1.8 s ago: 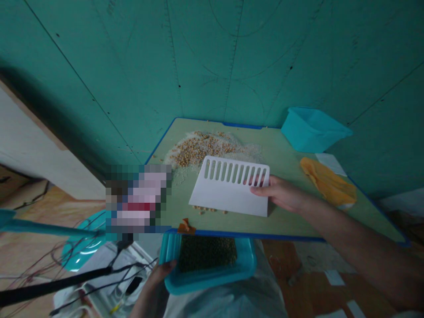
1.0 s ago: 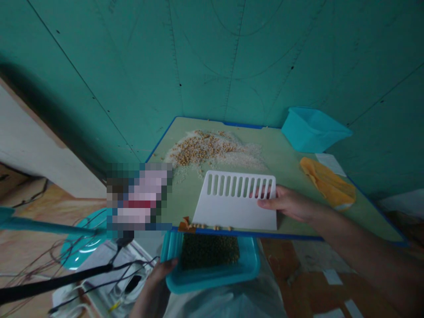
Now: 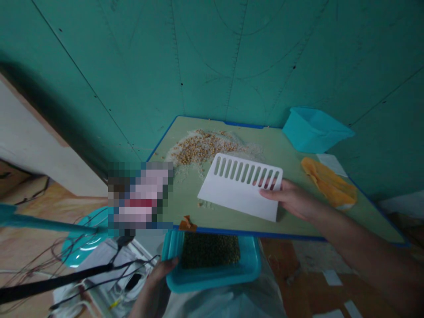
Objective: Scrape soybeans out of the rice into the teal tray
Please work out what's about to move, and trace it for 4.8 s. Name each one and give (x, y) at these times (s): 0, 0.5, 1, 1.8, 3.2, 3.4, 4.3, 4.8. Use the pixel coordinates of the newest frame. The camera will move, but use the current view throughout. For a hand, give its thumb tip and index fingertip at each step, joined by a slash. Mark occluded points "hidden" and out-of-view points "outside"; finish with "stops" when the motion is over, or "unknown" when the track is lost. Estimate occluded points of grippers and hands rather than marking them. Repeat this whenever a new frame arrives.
white slotted scraper: (241, 186) (237, 193) (240, 205) (212, 212) (238, 162) (238, 167) (239, 159) (238, 167)
left hand: (178, 256)/(182, 251) (178, 257)/(179, 251) (177, 256)/(180, 248) (176, 256)/(180, 245) (173, 257)/(178, 241) (173, 258)/(177, 248) (176, 255)/(179, 247) (175, 256)/(180, 242)
right hand: (258, 193)/(252, 186) (256, 200)/(249, 194) (260, 209)/(251, 201) (247, 225)/(225, 214) (250, 171)/(241, 166) (252, 175)/(243, 172) (251, 167)/(243, 163) (252, 174)/(244, 173)

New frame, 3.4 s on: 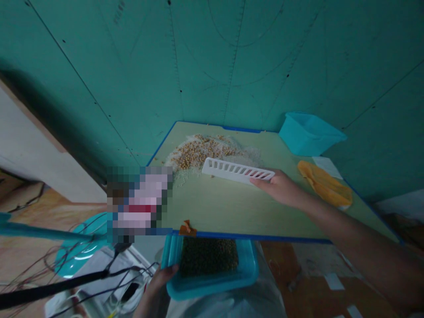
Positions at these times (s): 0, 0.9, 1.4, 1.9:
white slotted scraper: (237, 171) (238, 163) (237, 171) (234, 176)
right hand: (251, 178)/(242, 176) (250, 171)/(242, 167) (251, 178)/(243, 177) (247, 182)/(238, 180)

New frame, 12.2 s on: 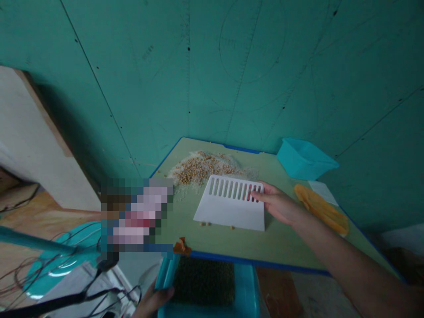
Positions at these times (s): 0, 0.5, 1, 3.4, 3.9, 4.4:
white slotted scraper: (232, 203) (235, 221) (237, 230) (235, 177) (233, 178) (231, 181)
loose soybeans: (209, 224) (207, 246) (198, 251) (210, 196) (211, 191) (208, 192)
right hand: (249, 193)/(248, 188) (252, 208)/(251, 204) (257, 218)/(253, 212) (251, 175)/(251, 172) (249, 175)/(249, 172) (247, 179)/(246, 176)

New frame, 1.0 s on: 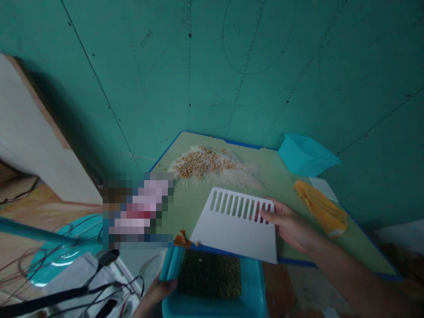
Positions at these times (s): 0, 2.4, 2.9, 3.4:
white slotted scraper: (237, 223) (236, 171) (234, 172) (232, 175)
loose soybeans: (198, 244) (211, 190) (212, 185) (208, 186)
right hand: (258, 212)/(254, 207) (252, 170)/(252, 167) (251, 170)/(251, 166) (248, 174)/(247, 170)

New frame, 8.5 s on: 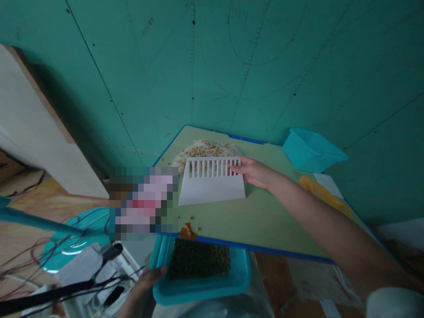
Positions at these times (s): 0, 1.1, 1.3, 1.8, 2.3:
white slotted scraper: (213, 180) (209, 207) (212, 208) (212, 208) (207, 208)
loose soybeans: (192, 221) (193, 233) stops
right hand: (228, 170)/(225, 162) (227, 195)/(228, 190) (230, 197)/(230, 191) (229, 197)/(230, 191) (225, 195)/(226, 191)

